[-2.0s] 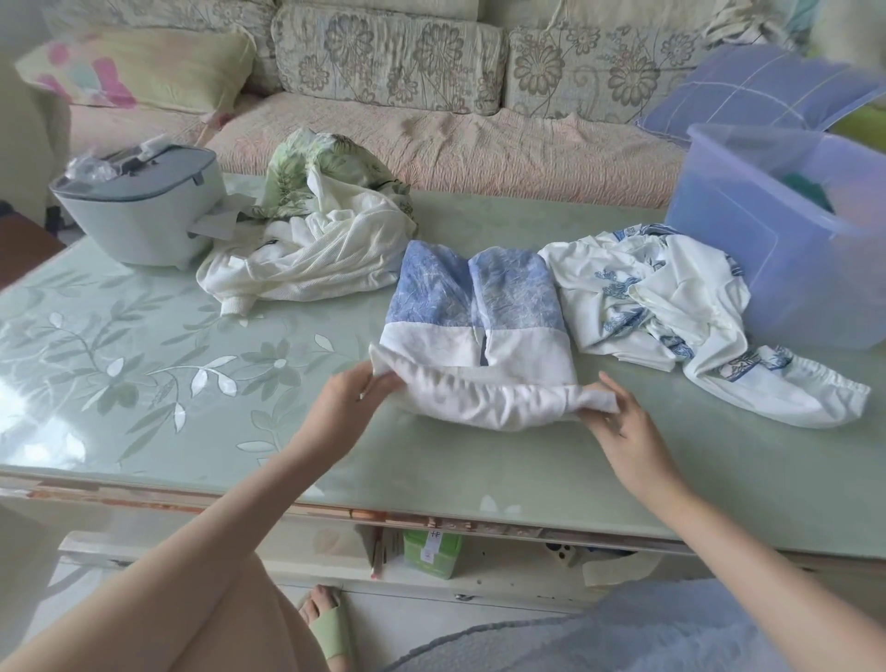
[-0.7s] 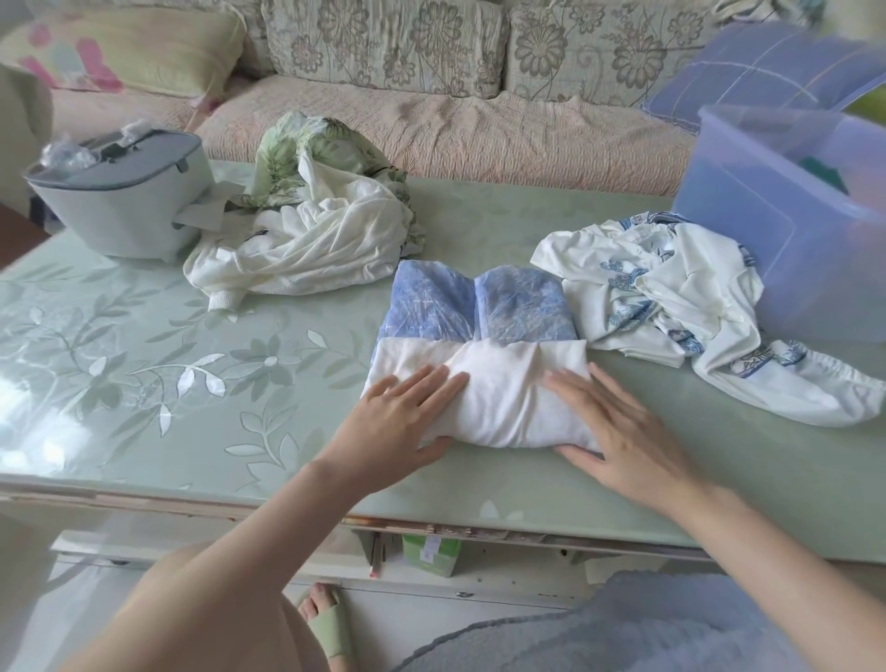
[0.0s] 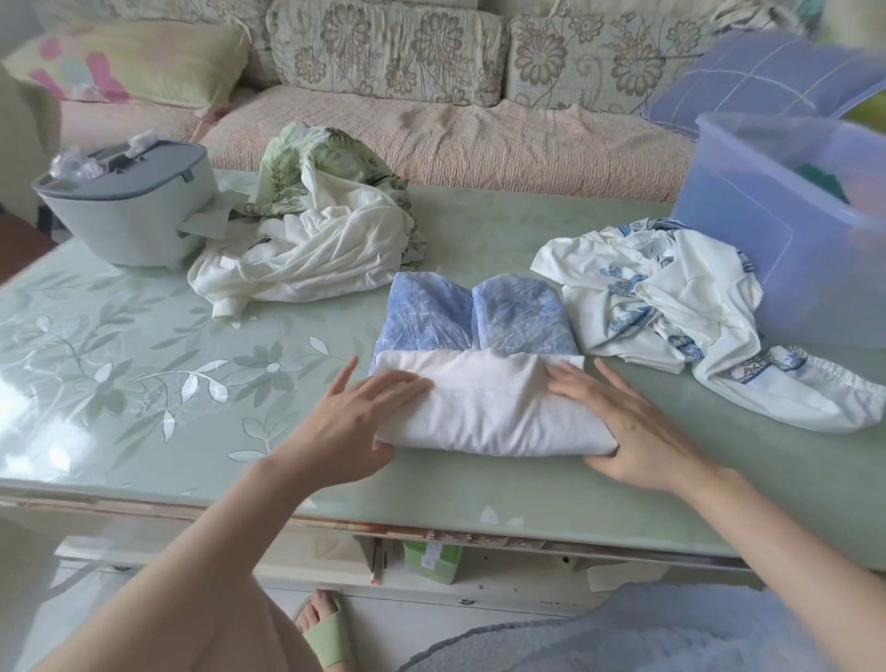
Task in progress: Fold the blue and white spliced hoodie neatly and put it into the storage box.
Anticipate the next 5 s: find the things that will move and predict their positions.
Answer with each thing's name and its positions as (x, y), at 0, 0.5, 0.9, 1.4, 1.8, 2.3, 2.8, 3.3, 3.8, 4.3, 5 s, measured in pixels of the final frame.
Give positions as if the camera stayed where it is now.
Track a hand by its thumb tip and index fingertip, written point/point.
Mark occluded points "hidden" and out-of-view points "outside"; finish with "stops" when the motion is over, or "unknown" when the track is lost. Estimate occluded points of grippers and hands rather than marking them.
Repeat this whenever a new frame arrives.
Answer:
blue and white spliced hoodie: (485, 367) (482, 349) (485, 349) (482, 353) (480, 350) (478, 360) (487, 376) (510, 403) (519, 402) (546, 367) (643, 186)
left hand: (387, 443)/(424, 379) (392, 379)/(406, 358) (416, 323)/(392, 265) (419, 386)/(428, 332) (422, 335)/(422, 336) (437, 340)/(420, 309) (448, 355)/(431, 335) (469, 386)/(451, 372) (483, 384)/(462, 366) (483, 342)/(462, 325) (600, 158)/(584, 136)
right hand: (582, 448)/(546, 384) (565, 374)/(558, 348) (566, 336)/(581, 287) (534, 404)/(536, 341) (540, 329)/(535, 341) (522, 356)/(526, 327) (547, 369)/(555, 351) (571, 380)/(564, 347) (582, 390)/(584, 370) (626, 351)/(635, 324) (686, 135)/(698, 96)

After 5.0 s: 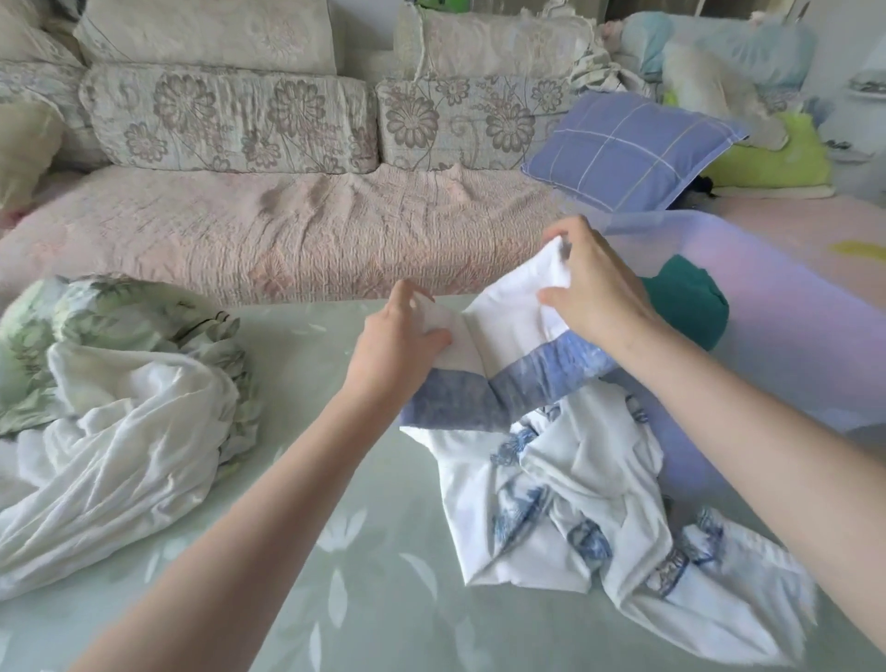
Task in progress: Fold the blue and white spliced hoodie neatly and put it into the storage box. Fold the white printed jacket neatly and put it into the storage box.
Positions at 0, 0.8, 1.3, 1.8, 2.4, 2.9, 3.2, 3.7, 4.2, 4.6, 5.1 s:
blue and white spliced hoodie: (505, 353) (704, 362) (680, 411) (686, 380) (675, 373) (655, 378) (669, 376) (671, 377) (681, 358) (673, 356) (673, 356)
white jacket with blue print: (581, 499) (581, 499) (581, 499) (581, 499) (581, 499) (581, 499) (581, 499) (581, 499) (581, 499) (578, 476) (559, 468)
left hand: (446, 328)/(424, 294) (663, 304)/(655, 286) (649, 359)/(626, 342) (654, 351)/(644, 326) (701, 347)/(697, 333) (678, 411)/(634, 366) (698, 367)/(678, 307) (676, 362)/(661, 310) (693, 308)/(694, 297) (509, 360)/(528, 349) (508, 557)/(506, 477)
right hand: (545, 286)/(550, 239) (776, 301)/(746, 281) (744, 362)/(722, 345) (783, 369)/(756, 356) (761, 375)/(749, 333) (729, 364)/(709, 358) (741, 316)/(720, 334) (720, 355)/(742, 306) (704, 327)/(707, 292) (582, 308)/(551, 297) (524, 472)/(523, 417)

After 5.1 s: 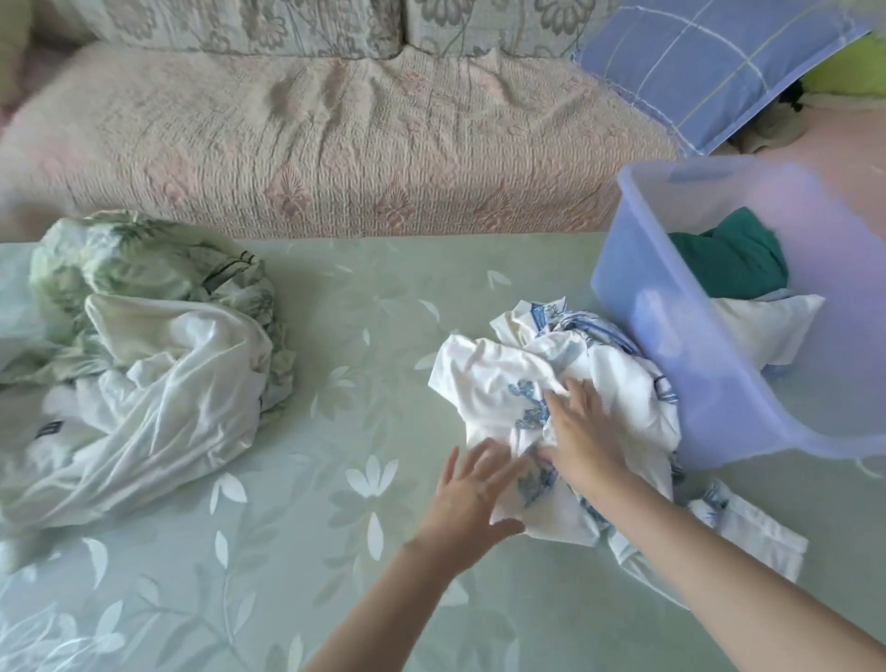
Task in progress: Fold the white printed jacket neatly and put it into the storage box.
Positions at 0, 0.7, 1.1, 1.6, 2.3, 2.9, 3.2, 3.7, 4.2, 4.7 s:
white jacket with blue print: (574, 423) (525, 468) (472, 539) (451, 532) (458, 516) (432, 522) (422, 524) (428, 506) (445, 485) (462, 494)
left hand: (523, 517)/(527, 447) (335, 467)/(362, 464) (211, 611)/(237, 591) (388, 657)/(363, 547) (331, 578)/(356, 537) (241, 522)/(253, 522) (254, 542)/(260, 529) (402, 656)/(420, 630) (220, 568)/(231, 505) (375, 605)/(402, 590)
right hand: (543, 438)/(548, 384) (441, 450)/(434, 434) (482, 550)/(445, 535) (435, 576)/(442, 542) (538, 478)/(534, 480) (506, 496)/(503, 476) (520, 410)/(513, 390) (364, 510)/(346, 462) (447, 476)/(485, 448) (441, 606)/(449, 554)

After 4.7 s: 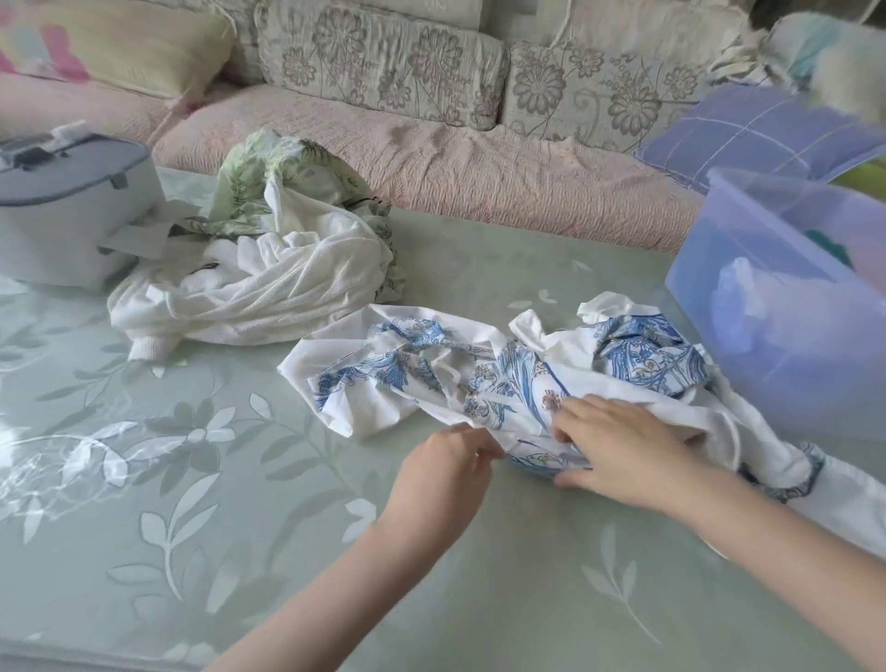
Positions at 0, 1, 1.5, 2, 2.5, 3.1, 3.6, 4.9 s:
white jacket with blue print: (561, 388) (513, 430) (520, 434) (508, 445) (478, 455) (553, 422) (544, 423) (439, 403)
left hand: (479, 449)/(503, 448) (327, 290)/(310, 331) (406, 388)/(370, 300) (406, 435)/(433, 399) (347, 380)/(378, 329) (387, 399)/(382, 344) (534, 503)/(488, 441) (200, 357)/(245, 300)
right hand: (541, 471)/(549, 429) (584, 367)/(578, 352) (566, 375)/(579, 370) (558, 440)/(578, 446) (512, 405)/(523, 350) (647, 277)/(636, 227) (579, 483)/(568, 390) (563, 440)/(549, 409)

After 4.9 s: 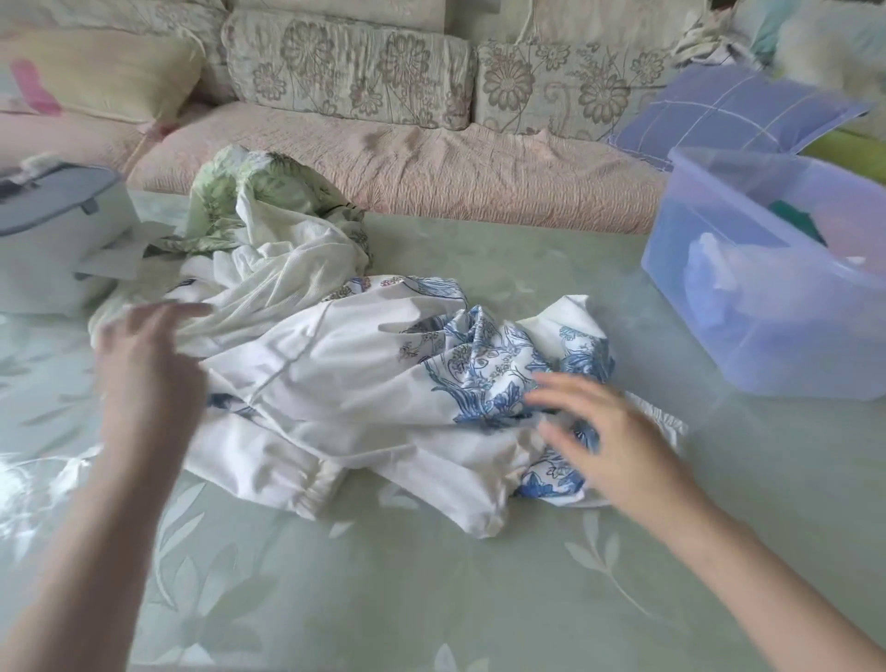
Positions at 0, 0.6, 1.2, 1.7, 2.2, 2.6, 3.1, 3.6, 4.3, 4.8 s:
white jacket with blue print: (408, 395) (420, 389) (402, 400) (399, 451) (412, 455) (395, 461) (402, 460) (405, 458) (426, 462) (419, 479)
left hand: (176, 370)/(217, 312) (415, 398)/(419, 403) (309, 313)/(310, 362) (369, 389)/(365, 365) (352, 372)/(362, 364) (219, 388)/(216, 376) (313, 337)/(327, 320) (334, 380)/(312, 376) (348, 415)/(304, 434) (426, 333)/(373, 317)
right hand: (534, 421)/(520, 393) (564, 319)/(583, 346) (521, 401)/(533, 377) (456, 510)/(453, 517) (502, 412)/(496, 406) (546, 427)/(567, 424) (526, 358)/(529, 340) (538, 362)/(563, 365) (450, 369)/(465, 370) (479, 426)/(463, 433)

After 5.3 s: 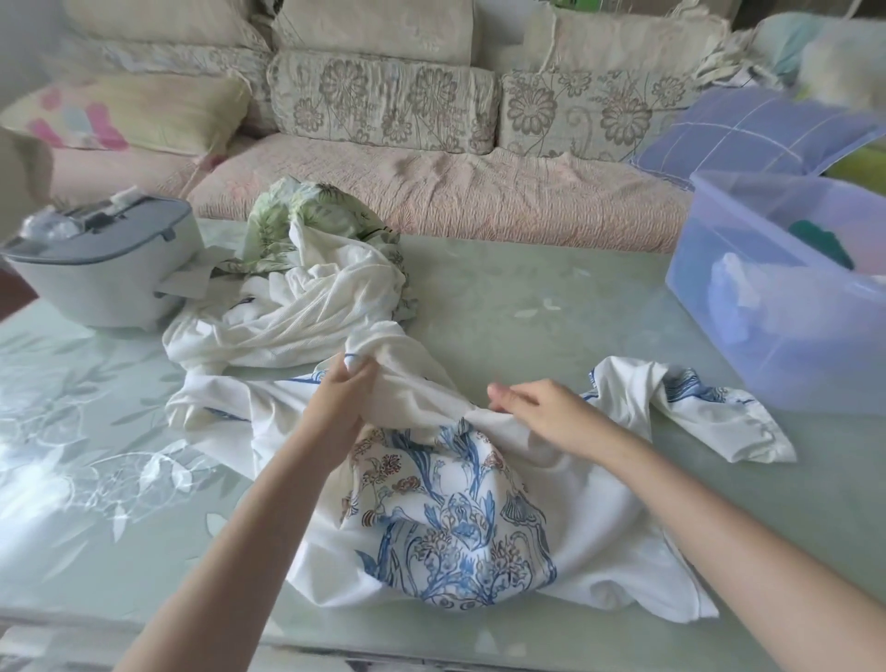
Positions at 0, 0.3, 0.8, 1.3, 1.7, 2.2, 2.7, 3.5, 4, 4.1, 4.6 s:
white jacket with blue print: (450, 485) (449, 476) (465, 452) (465, 452) (467, 452) (478, 420) (482, 433) (489, 410) (483, 415) (485, 417) (491, 415)
left hand: (377, 361)/(386, 355) (450, 361)/(449, 346) (394, 381)/(373, 345) (381, 389)/(364, 402) (412, 401)/(412, 402) (370, 454)/(409, 373) (446, 514)/(441, 442) (393, 339)/(397, 336) (346, 320)/(376, 328) (377, 324)/(401, 328) (424, 384)/(400, 352)
right hand: (480, 387)/(490, 418) (426, 369)/(424, 375) (577, 289)/(572, 290) (445, 444)/(451, 374) (522, 513)/(493, 480) (536, 300)/(546, 308) (515, 554)/(537, 500) (576, 382)/(574, 359) (519, 511)/(535, 393) (494, 516)/(528, 378) (399, 440)/(406, 372)

